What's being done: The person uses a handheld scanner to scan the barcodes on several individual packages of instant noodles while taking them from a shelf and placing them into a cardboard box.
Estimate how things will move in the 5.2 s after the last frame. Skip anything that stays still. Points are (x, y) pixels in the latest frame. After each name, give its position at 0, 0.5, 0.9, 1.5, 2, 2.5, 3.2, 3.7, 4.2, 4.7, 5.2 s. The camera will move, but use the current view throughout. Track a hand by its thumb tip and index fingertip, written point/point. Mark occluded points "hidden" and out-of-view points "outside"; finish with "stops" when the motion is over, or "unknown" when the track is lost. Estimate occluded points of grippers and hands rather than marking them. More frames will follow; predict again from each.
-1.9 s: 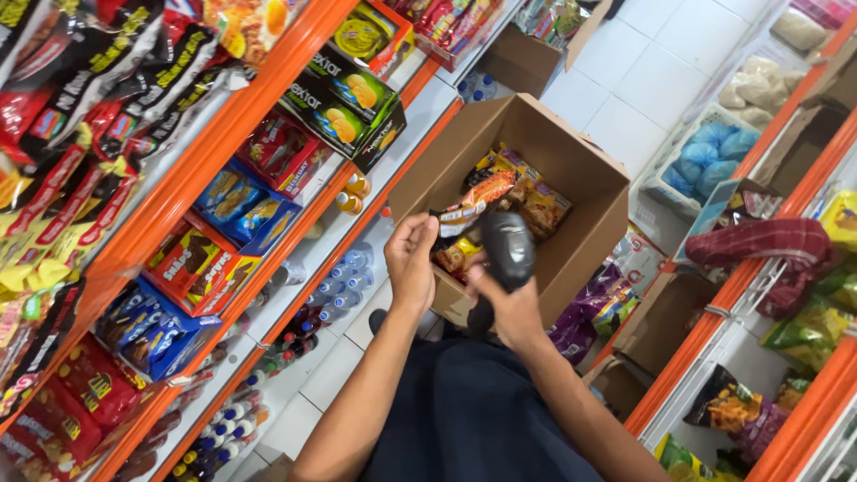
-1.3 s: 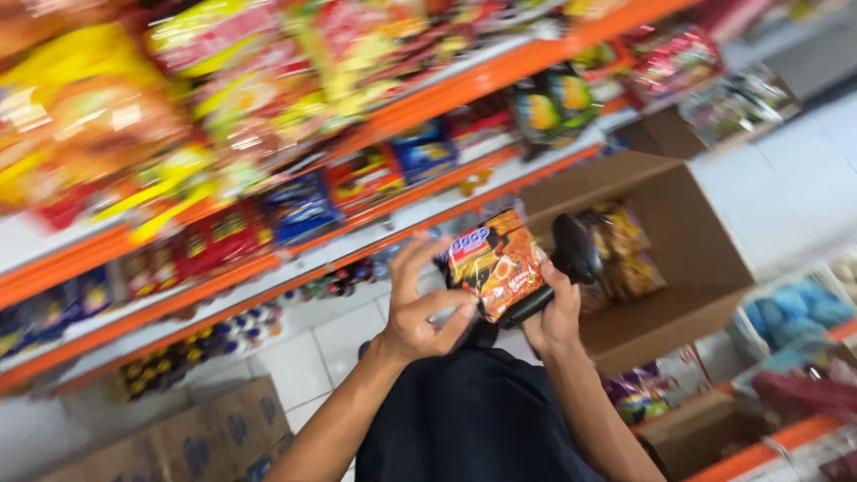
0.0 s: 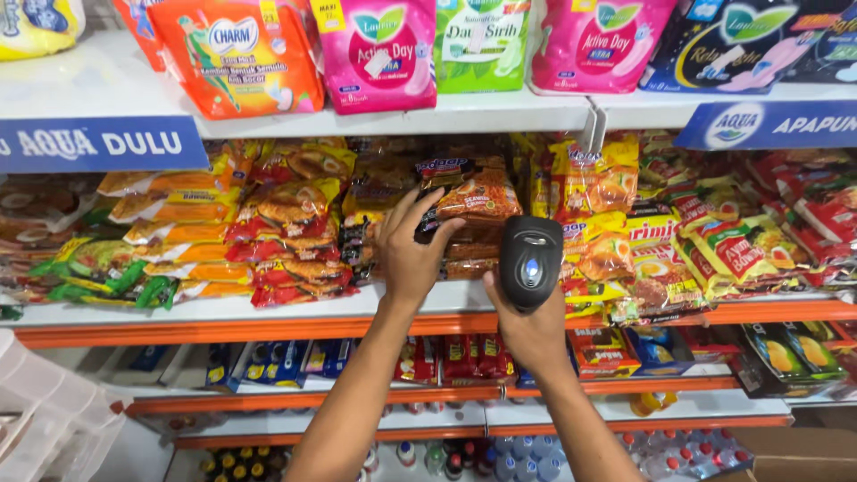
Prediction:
black handheld barcode scanner: (529, 264) (508, 247) (581, 337) outside outside outside outside outside outside outside outside
black and orange noodle packet: (467, 194) (480, 180) (493, 172) hidden hidden hidden hidden hidden hidden hidden hidden
black and orange noodle packet: hidden hidden hidden outside outside outside outside (738, 481) (696, 473) (641, 456) (681, 472)
left hand: (463, 221)/(438, 186) (472, 196)/(450, 174) (496, 275)/(494, 272) (699, 474)/(702, 457) outside/(706, 471) outside/(709, 474) outside/(708, 470) outside/(760, 452) outside/(682, 428) (628, 467)/(633, 447) (664, 479)/(653, 430)
right hand: (488, 276)/(497, 272) (473, 265)/(485, 258) (545, 353)/(549, 315) outside/(711, 478) outside outside outside outside outside outside outside/(755, 475)

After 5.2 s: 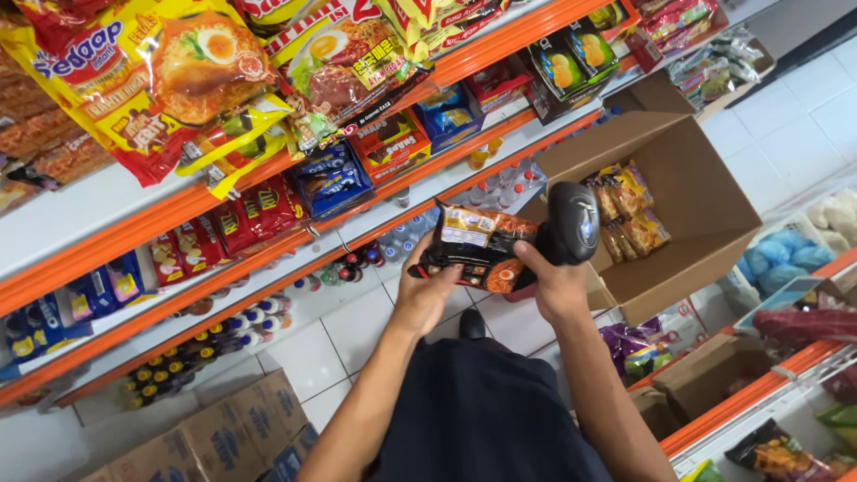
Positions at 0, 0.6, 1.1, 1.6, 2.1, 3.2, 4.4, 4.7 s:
black handheld barcode scanner: (569, 224) (588, 192) (584, 181) (500, 250) (465, 205) (172, 148) (305, 217) (467, 252)
black and orange noodle packet: (481, 248) (504, 228) (488, 216) (462, 208) (394, 256) outside outside outside
left hand: (459, 267)/(447, 224) (453, 230)/(451, 232) (452, 222)/(452, 232) (433, 228)/(433, 232) (329, 271)/(330, 274) outside (135, 240)/(122, 234) (418, 265)/(416, 257)
right hand: (518, 248)/(541, 218) (541, 223)/(555, 199) (546, 203)/(552, 193) (489, 283)/(490, 278) (445, 230)/(438, 200) (103, 180)/(129, 135) (253, 246)/(253, 196) (431, 266)/(440, 243)

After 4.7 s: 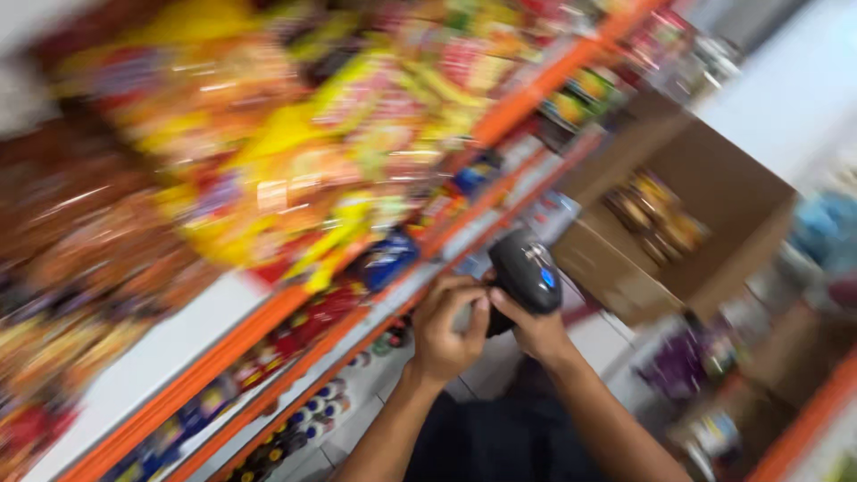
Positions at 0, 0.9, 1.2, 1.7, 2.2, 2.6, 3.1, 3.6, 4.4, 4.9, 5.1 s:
black handheld barcode scanner: (525, 273) (613, 196) (602, 197) (638, 198) (646, 198) (678, 204) (659, 221) (638, 240) (618, 263) (626, 265) (627, 267)
yellow Sedaap cheese noodle packet: (645, 198) (645, 198) (645, 198) (626, 158) (631, 162) (647, 169) (610, 180) (567, 230) (547, 248) (552, 250) (555, 248)
left hand: (488, 299)/(485, 292) (587, 228)/(585, 168) (591, 226)/(588, 167) (584, 232)/(581, 159) (584, 234)/(579, 164) (612, 219)/(615, 153) (577, 215)/(576, 207) (553, 255)/(543, 236) (528, 263)/(523, 252) (550, 279)/(536, 253) (554, 277)/(539, 255)
right hand: (495, 296)/(496, 272) (601, 204)/(601, 205) (583, 207)/(588, 206) (625, 184)/(622, 187) (630, 183)/(634, 188) (656, 204)/(656, 202) (624, 228)/(624, 223) (601, 253)/(608, 244) (570, 286)/(581, 277) (577, 287)/(591, 275) (582, 286)/(596, 271)

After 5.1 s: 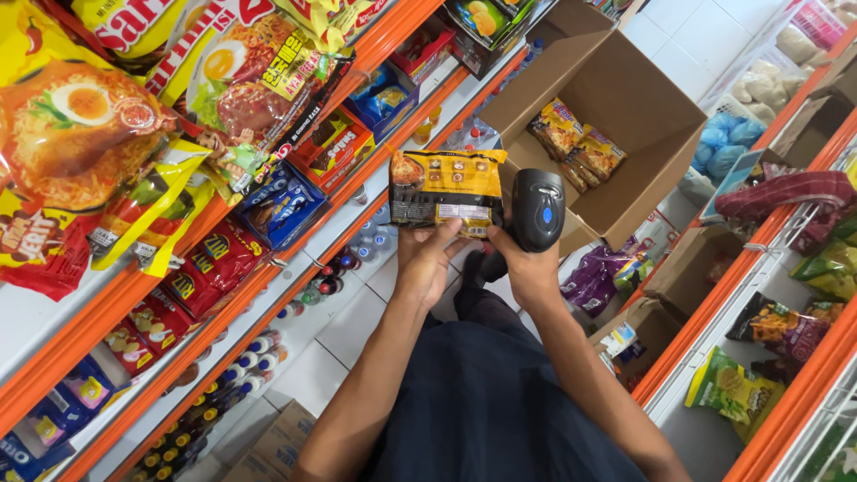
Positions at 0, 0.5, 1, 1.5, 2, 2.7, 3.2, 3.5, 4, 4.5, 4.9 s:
black handheld barcode scanner: (536, 210) (532, 210) (501, 250) (502, 254) (537, 209) (383, 219) (206, 315) (64, 354) outside outside (26, 352)
yellow Sedaap cheese noodle packet: (447, 191) (448, 188) (439, 166) (445, 164) (429, 185) (324, 305) (44, 440) outside outside outside outside
left hand: (460, 223)/(447, 201) (459, 216)/(449, 195) (455, 197)/(446, 178) (461, 192)/(451, 175) (454, 210)/(426, 194) (360, 351)/(278, 345) (108, 478)/outside outside outside outside outside
right hand: (491, 232)/(505, 216) (483, 236)/(498, 218) (472, 271)/(478, 272) (474, 276)/(480, 282) (494, 236)/(490, 227) (377, 279)/(351, 211) (191, 375)/(170, 337) (54, 415)/(62, 387) outside outside (26, 398)/(10, 378)

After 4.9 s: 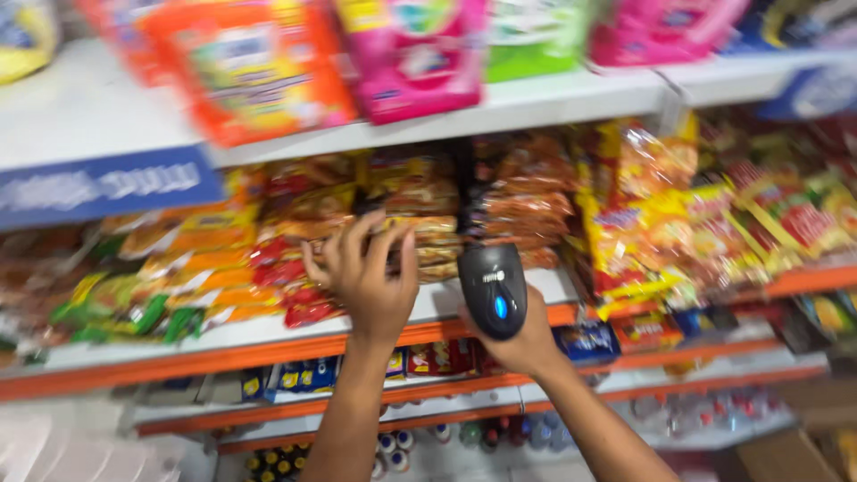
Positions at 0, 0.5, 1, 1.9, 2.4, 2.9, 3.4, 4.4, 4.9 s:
black handheld barcode scanner: (493, 289) (683, 415) (856, 442) (788, 442) (815, 432) outside outside outside outside
yellow Sedaap cheese noodle packet: (822, 413) (822, 413) (822, 413) (822, 413) (820, 390) outside outside (803, 410) (796, 396)
left hand: (412, 235)/(405, 225) (649, 399)/(649, 395) (783, 428)/(809, 383) (739, 386)/(766, 362) (739, 378)/(763, 357) (785, 427)/(827, 398) (822, 403)/(801, 382) (745, 420)/(740, 420) (744, 409)/(737, 409)
right hand: (465, 311)/(473, 296) (644, 419)/(651, 401) (834, 429)/(819, 429) (765, 424)/(762, 426) (781, 419)/(788, 423) (835, 443)/(838, 433) (851, 459)/(849, 455) (781, 478)/(803, 475) (819, 480)/(820, 474)

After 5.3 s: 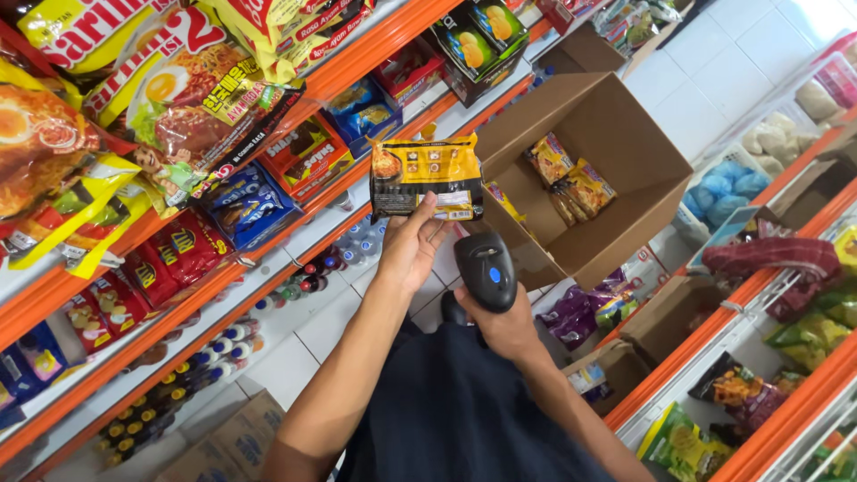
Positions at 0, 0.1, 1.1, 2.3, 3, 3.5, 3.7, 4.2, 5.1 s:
black handheld barcode scanner: (485, 272) (490, 265) (402, 209) outside outside (233, 330) (359, 275) (576, 195) (584, 187)
yellow Sedaap cheese noodle packet: (426, 178) (432, 172) (330, 278) outside outside outside hidden hidden hidden
left hand: (430, 198)/(433, 190) (437, 193)/(438, 183) (341, 306)/(314, 295) outside outside (120, 371)/(112, 376) (295, 301)/(290, 302) (518, 206)/(528, 160) (509, 220)/(519, 152)
right hand: (458, 294)/(465, 295) (464, 290)/(471, 293) (373, 269)/(369, 206) outside outside (204, 367)/(192, 331) (329, 308)/(338, 275) (554, 197)/(552, 196) (567, 179)/(583, 195)

